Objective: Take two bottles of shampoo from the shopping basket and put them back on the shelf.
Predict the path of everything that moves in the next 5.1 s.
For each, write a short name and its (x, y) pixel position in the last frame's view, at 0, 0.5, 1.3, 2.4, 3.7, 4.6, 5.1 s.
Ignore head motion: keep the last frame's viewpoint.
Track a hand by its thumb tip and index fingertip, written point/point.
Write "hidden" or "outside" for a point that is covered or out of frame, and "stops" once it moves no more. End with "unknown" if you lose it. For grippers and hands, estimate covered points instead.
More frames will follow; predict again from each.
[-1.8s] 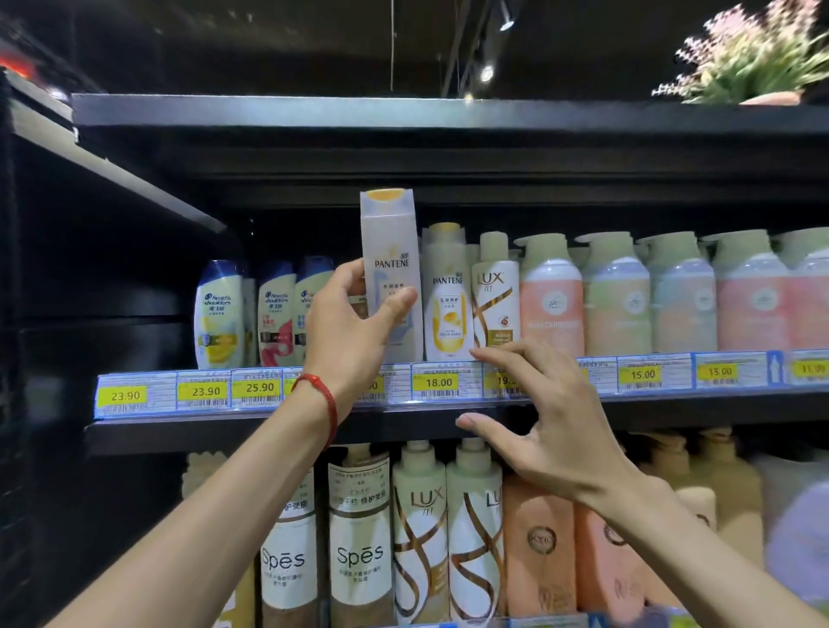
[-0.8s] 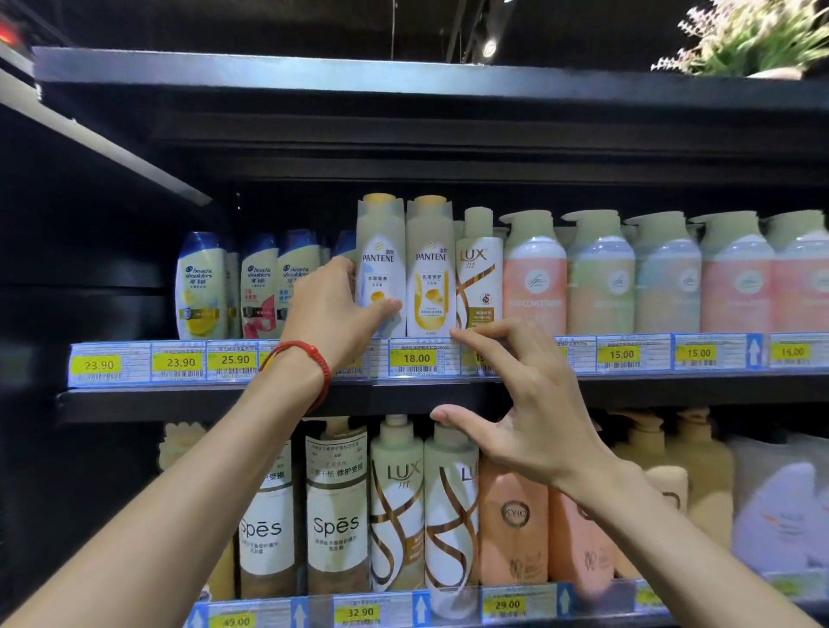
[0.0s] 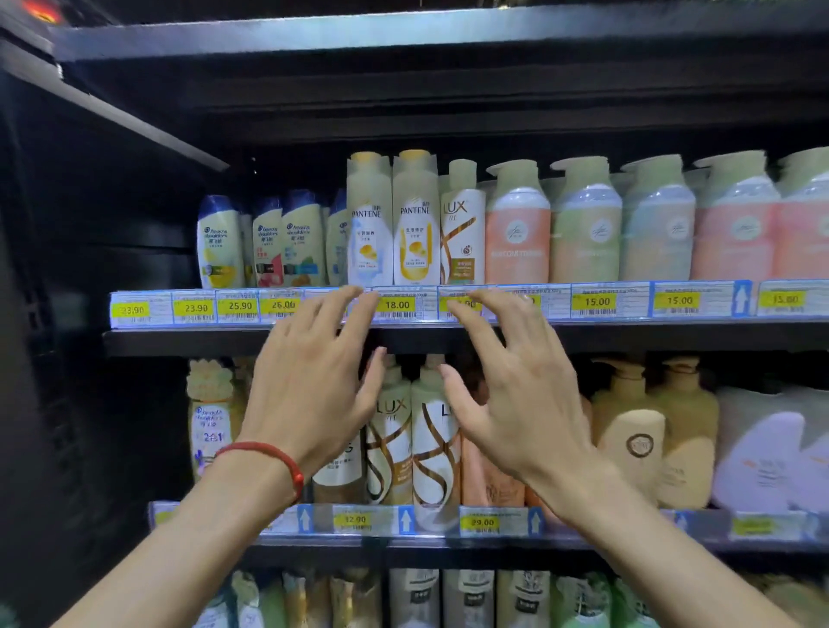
left hand: (376, 347)/(365, 298) outside/(419, 606) unknown
right hand: (450, 364)/(462, 303) outside unknown

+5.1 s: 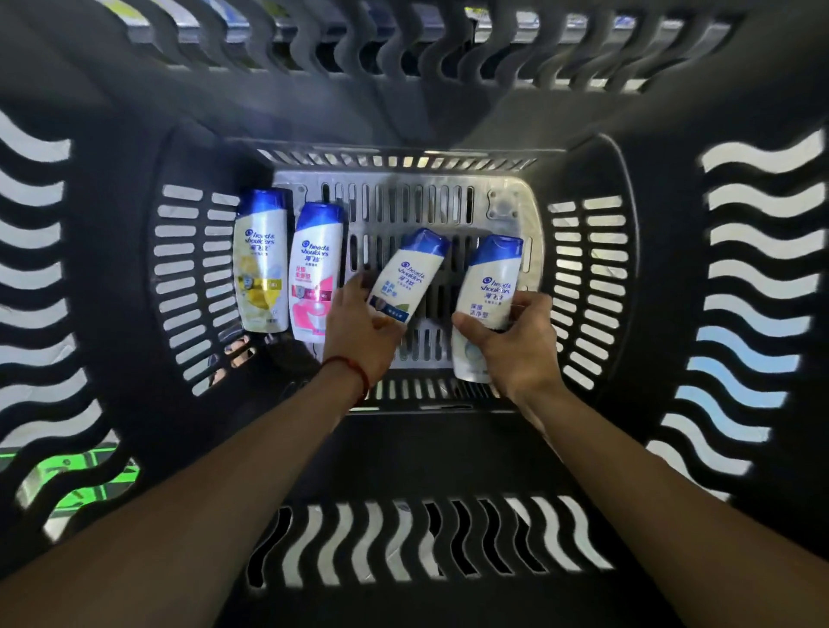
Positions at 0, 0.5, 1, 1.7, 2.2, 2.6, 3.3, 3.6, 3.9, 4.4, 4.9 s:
Head & Shoulders bottle with navy label: (484, 306) (477, 326) (561, 497) hidden hidden hidden hidden hidden hidden hidden hidden
Head & Shoulders bottle with teal and almond label: (403, 285) (389, 308) (312, 458) hidden hidden hidden hidden hidden hidden hidden hidden
left hand: (400, 325)/(371, 274) (390, 337)/(362, 317) (326, 542)/(333, 469) unknown
right hand: (459, 313)/(506, 297) (454, 333)/(500, 317) (485, 528)/(565, 446) unknown

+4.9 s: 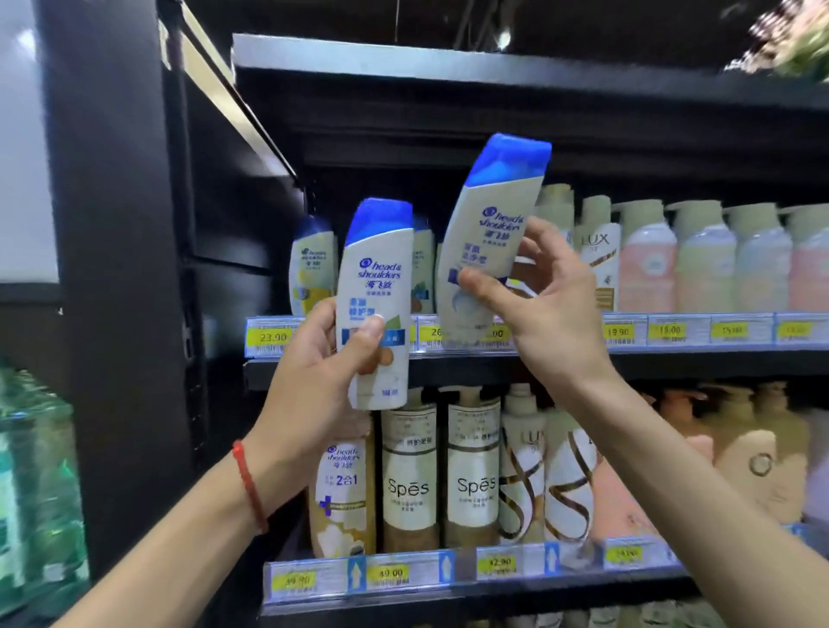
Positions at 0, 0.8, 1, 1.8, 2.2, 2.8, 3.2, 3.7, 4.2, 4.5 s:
Head & Shoulders bottle with navy label: (488, 240) (450, 255) (454, 254) (462, 257) (464, 258) (456, 261) stops
Head & Shoulders bottle with teal and almond label: (374, 304) (377, 291) (379, 294) (374, 298) (376, 300) (378, 283) (411, 228) (401, 239) (397, 258) (396, 259)
left hand: (377, 320)/(384, 301) (378, 307)/(384, 287) (379, 308)/(385, 290) (375, 311)/(384, 298) (376, 311)/(386, 298) (385, 297)/(389, 280) (427, 247)/(416, 232) (413, 255)/(399, 245) (415, 280)/(403, 285) (410, 283)/(384, 273)
right hand: (464, 274)/(494, 225) (438, 289)/(461, 242) (441, 285)/(473, 239) (449, 284)/(484, 242) (452, 287)/(486, 246) (481, 328)/(489, 311) (476, 373)/(488, 314) stops

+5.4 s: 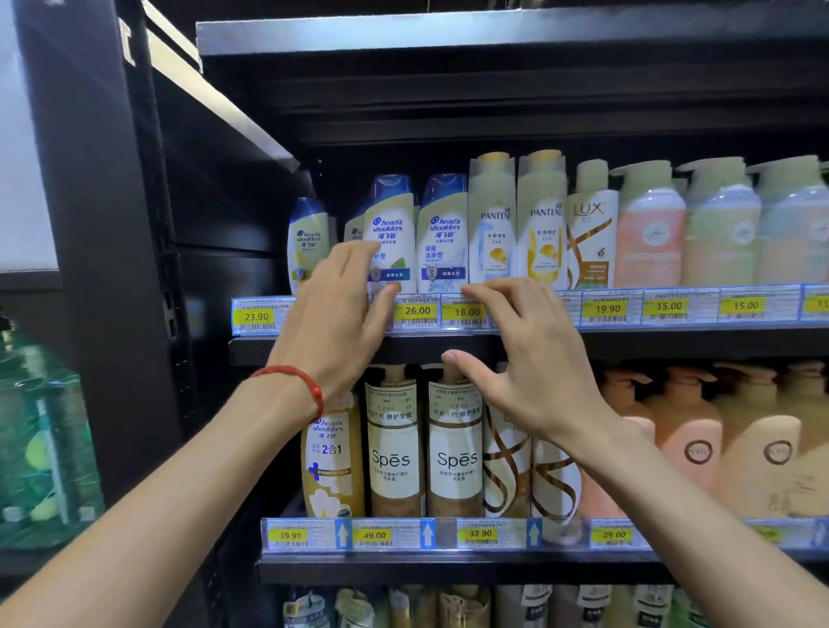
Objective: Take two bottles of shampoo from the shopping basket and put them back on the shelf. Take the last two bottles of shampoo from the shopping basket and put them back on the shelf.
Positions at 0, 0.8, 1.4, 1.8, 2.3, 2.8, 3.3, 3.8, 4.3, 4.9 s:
left hand: (393, 285)/(379, 250) outside unknown
right hand: (450, 349)/(472, 290) outside unknown

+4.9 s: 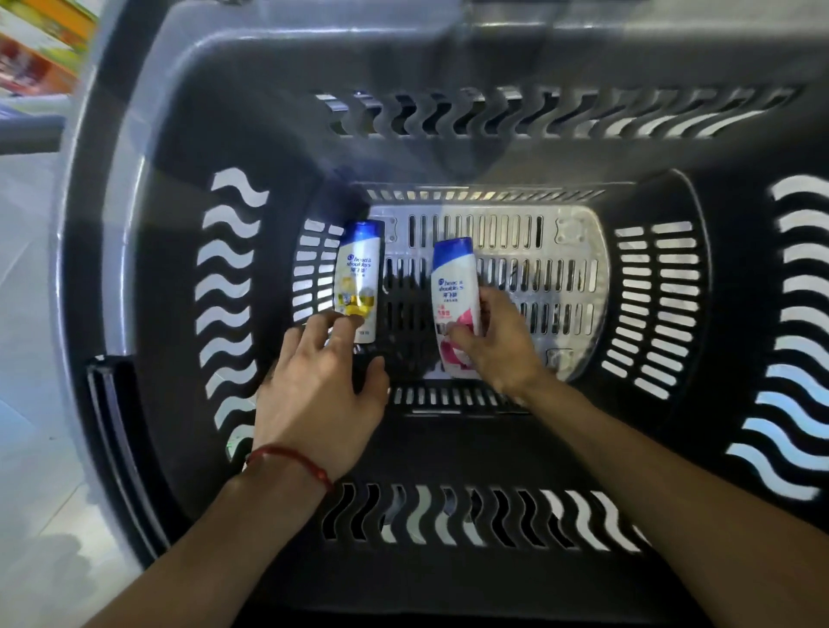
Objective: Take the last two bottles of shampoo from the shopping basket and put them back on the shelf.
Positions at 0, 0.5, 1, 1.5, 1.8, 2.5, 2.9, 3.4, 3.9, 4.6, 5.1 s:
Head & Shoulders bottle with pink label: (457, 307) (488, 296) (514, 314) (531, 319) (655, 315) hidden hidden hidden hidden hidden hidden
Head & Shoulders bottle with yellow lemon label: (358, 281) (360, 272) (381, 285) (431, 318) (438, 322) hidden hidden hidden hidden hidden hidden
left hand: (380, 361)/(359, 335) (398, 314)/(346, 270) (413, 319)/(361, 292) (456, 371)/(419, 324) (485, 432)/(409, 321) unknown
right hand: (448, 328)/(464, 296) (478, 316)/(497, 284) (505, 329)/(522, 300) (527, 328)/(540, 304) (638, 337)/(649, 301) unknown

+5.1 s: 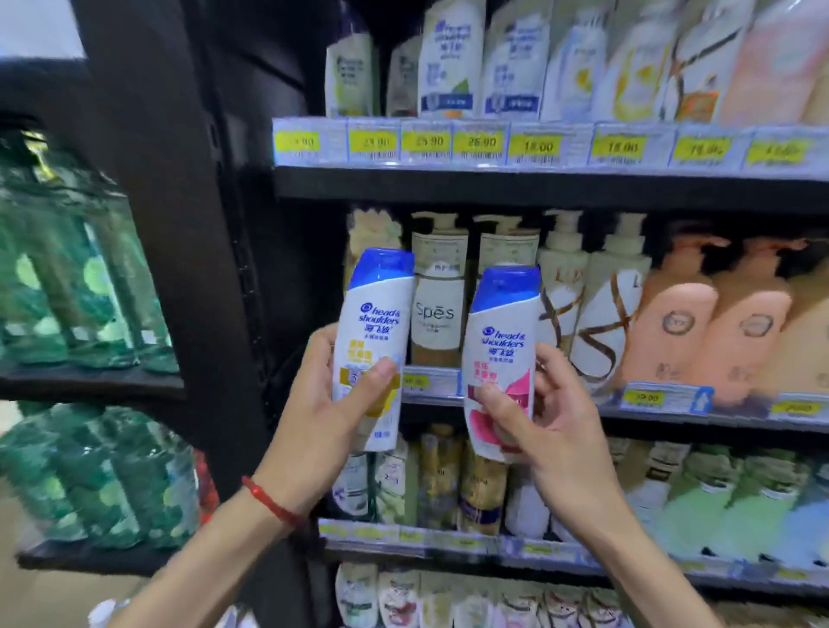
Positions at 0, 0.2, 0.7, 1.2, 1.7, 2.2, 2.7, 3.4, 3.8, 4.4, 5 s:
Head & Shoulders bottle with pink label: (501, 364) (459, 281) (405, 78) outside (372, 38) (375, 39) (383, 40) (392, 40) stops
Head & Shoulders bottle with yellow lemon label: (372, 350) (333, 280) (263, 131) (254, 110) (261, 119) (262, 121) (268, 127) (297, 33) outside (325, 38) (316, 42)
left hand: (384, 363)/(370, 333) (351, 291)/(334, 268) (281, 137)/(267, 118) (271, 116)/(254, 93) (273, 124)/(260, 100) (277, 129)/(261, 104) (282, 132)/(267, 111) (316, 51)/(290, 12) outside (339, 55)/(314, 40) (344, 94)/(294, 61)
right hand: (484, 385)/(500, 346) (440, 304)/(460, 263) (382, 112)/(399, 65) (359, 28)/outside (353, 78)/(394, 22) (351, 72)/(396, 27) (364, 71)/(399, 37) (405, 149)/(424, 113) (410, 179)/(427, 114) stops

